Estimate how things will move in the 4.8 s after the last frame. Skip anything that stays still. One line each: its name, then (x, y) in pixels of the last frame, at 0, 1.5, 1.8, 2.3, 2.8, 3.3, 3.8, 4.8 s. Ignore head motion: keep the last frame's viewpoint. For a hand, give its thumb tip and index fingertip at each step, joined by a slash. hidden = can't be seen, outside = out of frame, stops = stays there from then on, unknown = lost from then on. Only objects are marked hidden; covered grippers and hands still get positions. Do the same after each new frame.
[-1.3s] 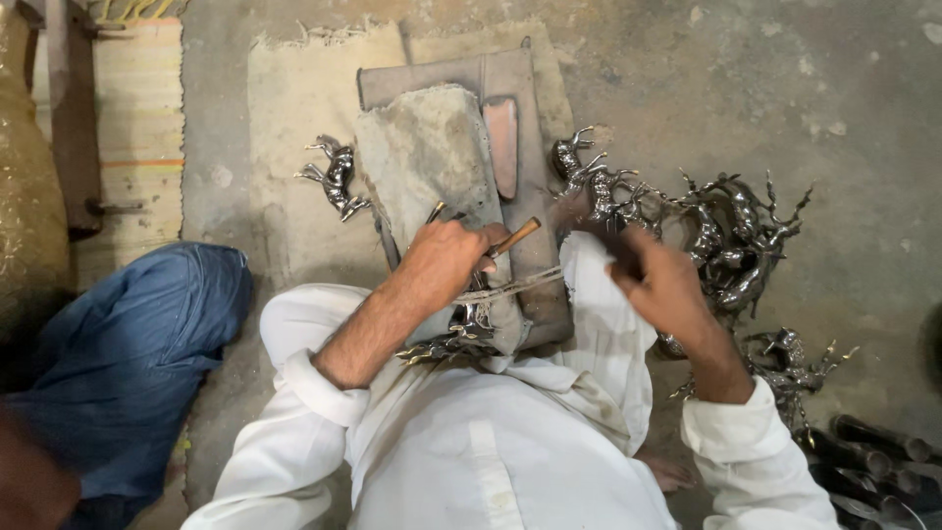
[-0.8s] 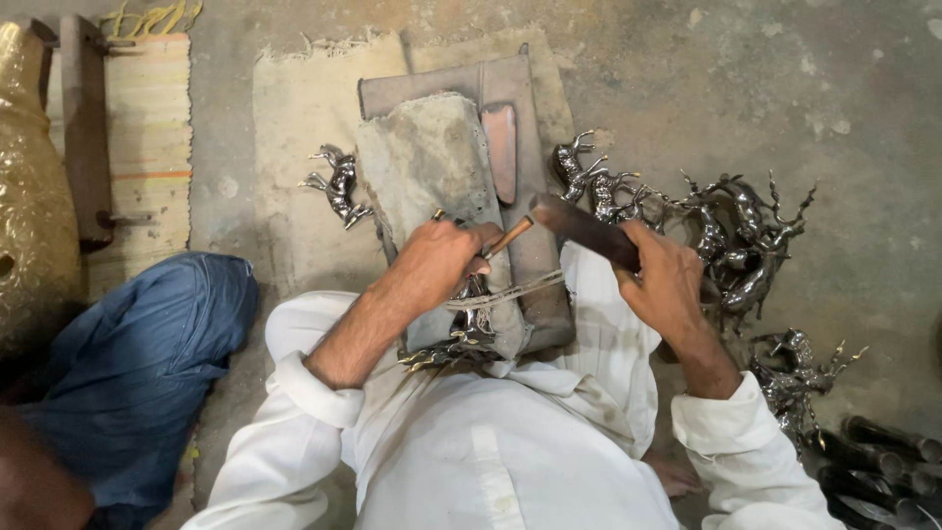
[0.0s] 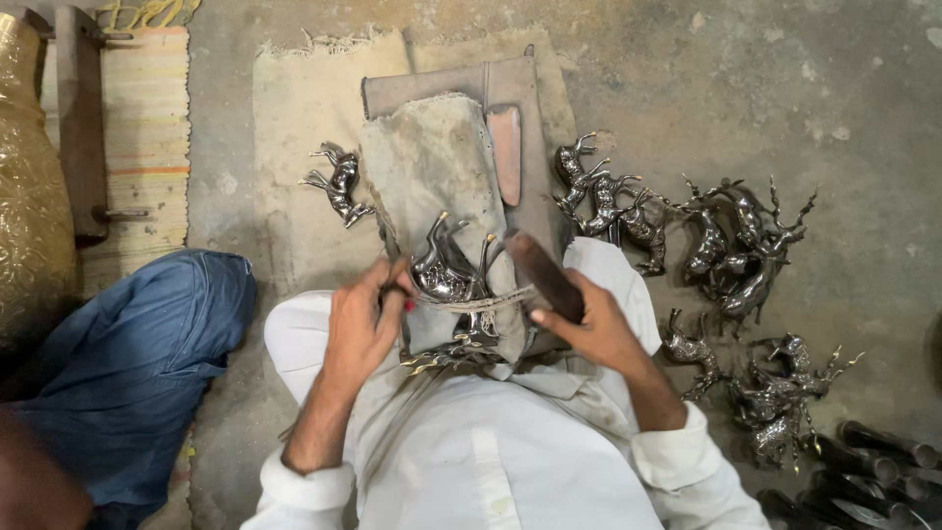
dark wooden mallet stick: (561, 293) (522, 300) (566, 296) (603, 309) (616, 291) (638, 229) (636, 229) (640, 257)
small brown chisel: (393, 280) (425, 299) (396, 286) (434, 234) (502, 244) (509, 245) (501, 248) (519, 255)
shiny metal deer figurine: (455, 281) (444, 309) (469, 313) stops
grey rope loop: (486, 303) (481, 327) (487, 325) (502, 322) stops
left hand: (400, 290)/(409, 272) (454, 325)/(437, 293) (405, 294)/(405, 275) (454, 263)/(446, 236) (499, 269)/(497, 240) (498, 268)/(506, 242) (499, 272)/(492, 245) (507, 277)/(516, 249)
right hand: (534, 317)/(545, 285) (500, 335)/(517, 294) (538, 315)/(545, 295) (579, 300)/(584, 305) (591, 315)/(598, 286) (627, 248)/(633, 203) (631, 248)/(621, 198) (638, 277)/(647, 236)

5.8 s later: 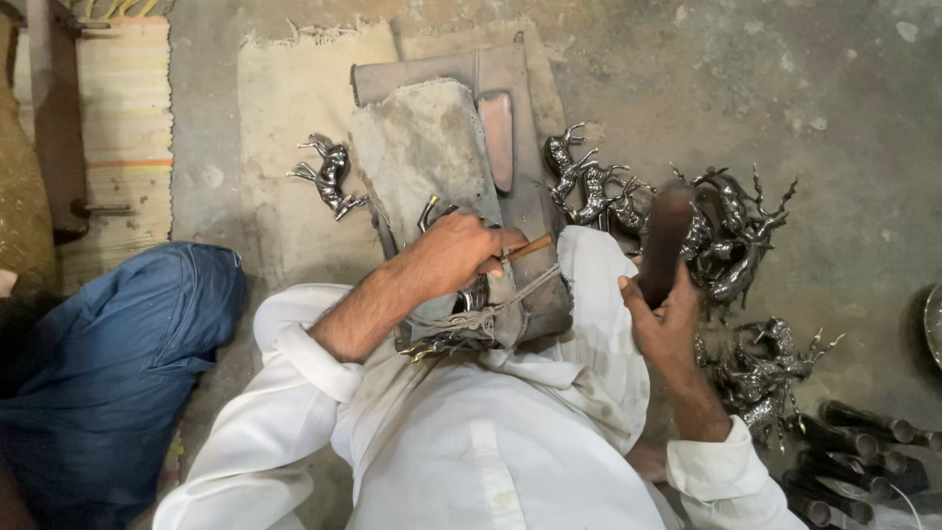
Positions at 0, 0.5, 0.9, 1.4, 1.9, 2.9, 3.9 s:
dark wooden mallet stick: (658, 262) (630, 240) (628, 207) (637, 229) (636, 271) (628, 261) (647, 185)
small brown chisel: (520, 252) (500, 248) (494, 244) (495, 243) (517, 258) (506, 252) (474, 248)
left hand: (498, 271)/(519, 243) (492, 268)/(496, 239) (491, 269)/(484, 242) (494, 268)/(489, 240) (497, 276)/(518, 246) (491, 275)/(500, 249) (467, 271)/(468, 249)
right hand: (623, 278)/(644, 257) (633, 255)/(628, 216) (624, 227)/(623, 182) (621, 245)/(638, 206) (630, 288)/(640, 256) (617, 278)/(626, 248) (616, 213)/(643, 185)

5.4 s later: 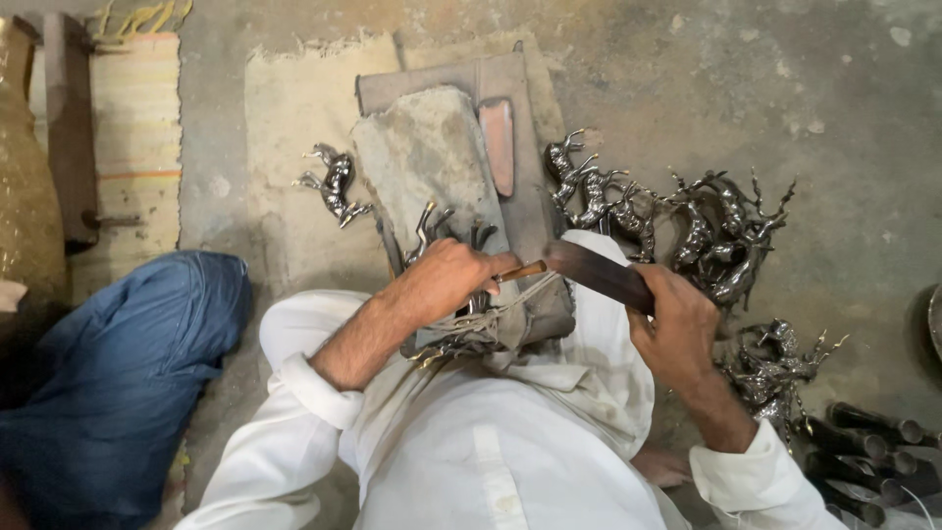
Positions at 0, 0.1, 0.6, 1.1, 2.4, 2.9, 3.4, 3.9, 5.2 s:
dark wooden mallet stick: (618, 284) (659, 280) (592, 270) (584, 200) (646, 216) (642, 233) (623, 226) (610, 215) (625, 218)
small brown chisel: (514, 274) (514, 276) (458, 245) (455, 255) (502, 242) (516, 253) (490, 245) (467, 259) (474, 263)
left hand: (483, 282)/(516, 263) (488, 287)/(519, 266) (477, 258)/(456, 241) (477, 262)/(457, 247) (498, 265)/(495, 239) (501, 271)/(515, 243) (480, 269)/(481, 241) (478, 269)/(464, 256) (481, 277)/(470, 262)
right hand: (632, 304)/(637, 268) (626, 293)/(645, 272) (583, 298)/(591, 269) (587, 216)/(555, 181) (644, 236)/(627, 193) (631, 253)/(646, 227) (618, 241)/(625, 206) (605, 224)/(584, 198) (619, 228)/(612, 192)

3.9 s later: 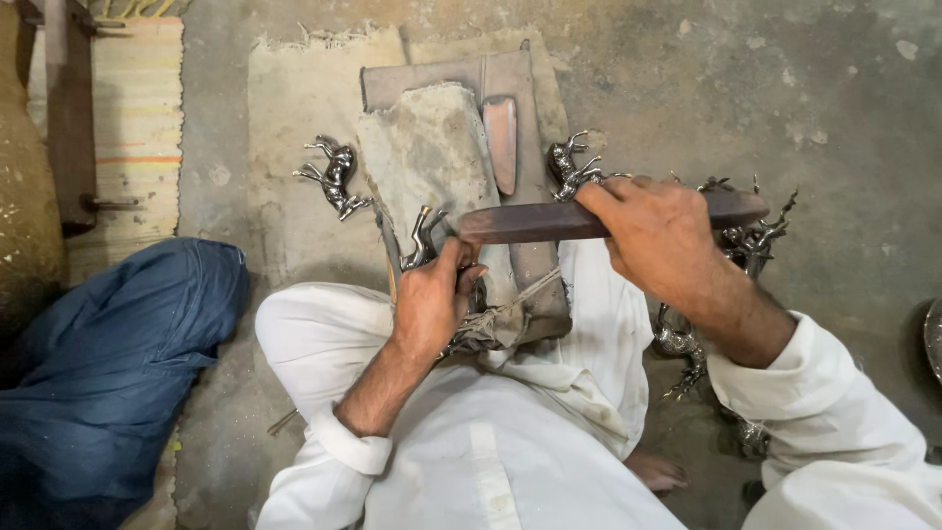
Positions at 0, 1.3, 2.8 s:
dark wooden mallet stick: (611, 218) (626, 221) (523, 278)
small brown chisel: (467, 256) (473, 261) (459, 278)
shiny metal deer figurine: (469, 294) (469, 294) (443, 247)
grey rope loop: (502, 308) (502, 308) (487, 290)
left hand: (477, 267)/(463, 254) (480, 275)/(469, 260) (458, 307)/(457, 277)
right hand: (606, 226)/(586, 199) (620, 231)/(614, 194) (501, 301)/(530, 281)

